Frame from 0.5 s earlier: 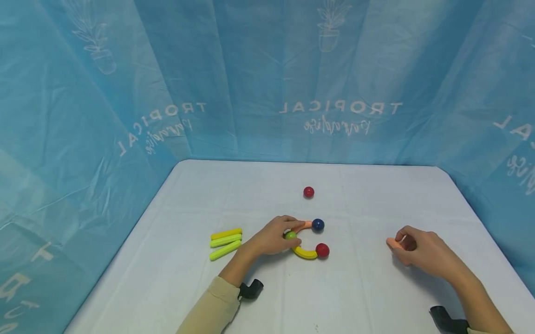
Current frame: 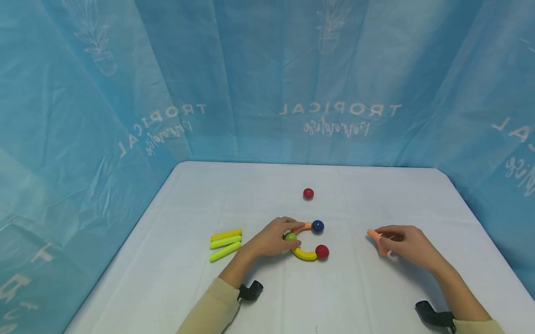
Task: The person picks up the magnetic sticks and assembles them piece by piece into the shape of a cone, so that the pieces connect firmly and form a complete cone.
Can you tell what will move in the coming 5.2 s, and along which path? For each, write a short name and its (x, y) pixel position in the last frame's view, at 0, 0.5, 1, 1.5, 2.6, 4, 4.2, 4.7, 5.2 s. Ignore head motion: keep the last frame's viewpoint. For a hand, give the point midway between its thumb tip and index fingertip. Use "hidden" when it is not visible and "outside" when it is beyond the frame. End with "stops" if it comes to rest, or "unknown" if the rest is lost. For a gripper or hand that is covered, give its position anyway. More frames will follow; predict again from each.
curved orange magnetic stick: (380, 240) (366, 237) (355, 236) (346, 235) (333, 233) (328, 238) stops
left hand: (296, 233) (296, 234) (296, 233) (296, 234) (297, 233) (296, 233) (296, 233) (274, 222) (238, 229)
right hand: (370, 234) (357, 232) (347, 232) (338, 231) (326, 229) (319, 234) (319, 234) unknown

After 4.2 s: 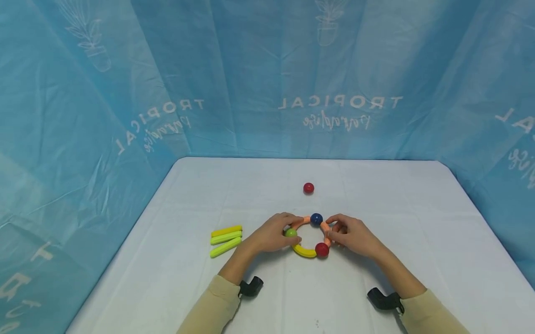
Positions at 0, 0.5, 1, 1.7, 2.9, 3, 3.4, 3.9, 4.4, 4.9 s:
straight yellow magnetic stick: (227, 230) (227, 230) (230, 227) (234, 223) (270, 213) (272, 212) (278, 216) (286, 219) (289, 223) (289, 222)
left hand: (296, 229) (274, 218) (238, 225) (237, 219) (266, 203) (267, 203) (274, 207) (281, 212) (284, 214) (277, 212)

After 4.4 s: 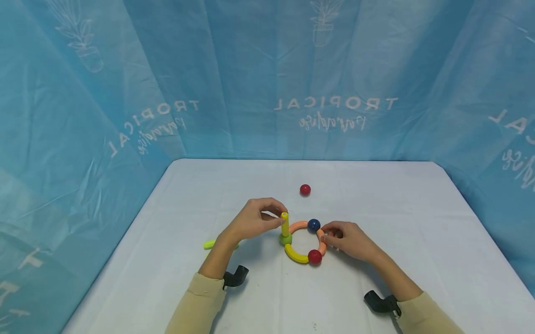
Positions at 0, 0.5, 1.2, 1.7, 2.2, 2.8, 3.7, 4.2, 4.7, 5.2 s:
curved orange magnetic stick: (323, 239) (323, 240) (323, 241) (323, 241) (321, 247) (318, 252) (308, 255) (305, 254) stops
straight yellow magnetic stick: (285, 225) (285, 224) (285, 224) (286, 224) (288, 215) (296, 209) (298, 208) stops
straight lime magnetic stick: (211, 244) (211, 244) (221, 241) (228, 239) (228, 236) (226, 233) (242, 221) (255, 217) (270, 218) (281, 226)
left hand: (280, 216) (273, 214) (230, 233) (228, 238) (231, 234) (232, 223) (240, 210) (250, 207) (265, 210) (275, 218)

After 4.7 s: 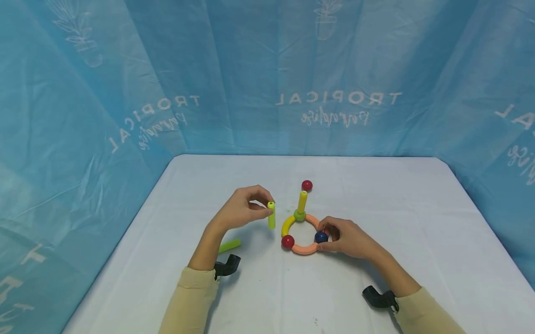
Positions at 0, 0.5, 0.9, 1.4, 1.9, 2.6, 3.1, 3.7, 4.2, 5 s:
curved orange magnetic stick: (305, 250) (305, 250) (305, 251) (305, 249) (305, 250) (305, 245) (302, 245) (296, 246) (293, 244) (288, 240)
straight yellow magnetic stick: (303, 202) (303, 202) (303, 202) (303, 202) (303, 202) (307, 197) (308, 199) (312, 203) (319, 206) (321, 209)
straight lime magnetic stick: (272, 215) (282, 223) (287, 226) (288, 227) (287, 227) (288, 220) (288, 219) (286, 217) (288, 214) (288, 209)
straight lime magnetic stick: (227, 246) (227, 246) (227, 246) (227, 246) (227, 246) (223, 248) (227, 245) (238, 235) stops
left hand: (266, 207) (276, 215) (282, 219) (283, 221) (266, 222) (236, 243) (233, 243) (238, 234) (238, 233) (238, 224)

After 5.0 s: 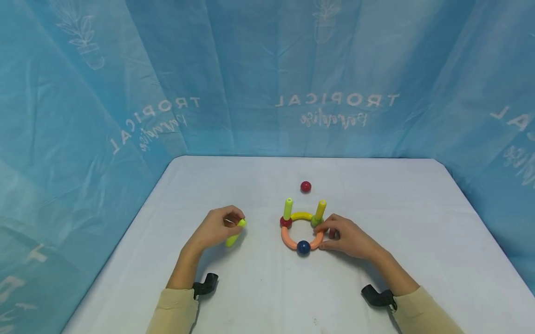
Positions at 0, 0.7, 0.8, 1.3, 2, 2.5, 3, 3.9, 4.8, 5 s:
straight lime magnetic stick: (236, 234) (249, 231) (252, 229) (269, 227) (292, 229) (300, 234) (306, 235) stops
left hand: (238, 224) (247, 221) (250, 220) (265, 219) (287, 221) (296, 228) (301, 229) (288, 210) (284, 211) (283, 210)

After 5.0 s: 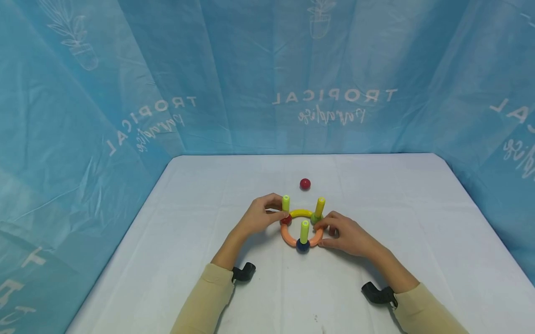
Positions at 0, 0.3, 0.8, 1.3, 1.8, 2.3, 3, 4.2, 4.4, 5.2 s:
red magnetic ball: (305, 184) (305, 184) (305, 184) (305, 184) (305, 184) (305, 184) (308, 188) (303, 186) (299, 190) (295, 198)
right hand: (310, 236) (309, 236) (313, 234) (316, 205) (310, 186) (300, 181) (302, 187) (297, 187) (295, 191) (291, 200)

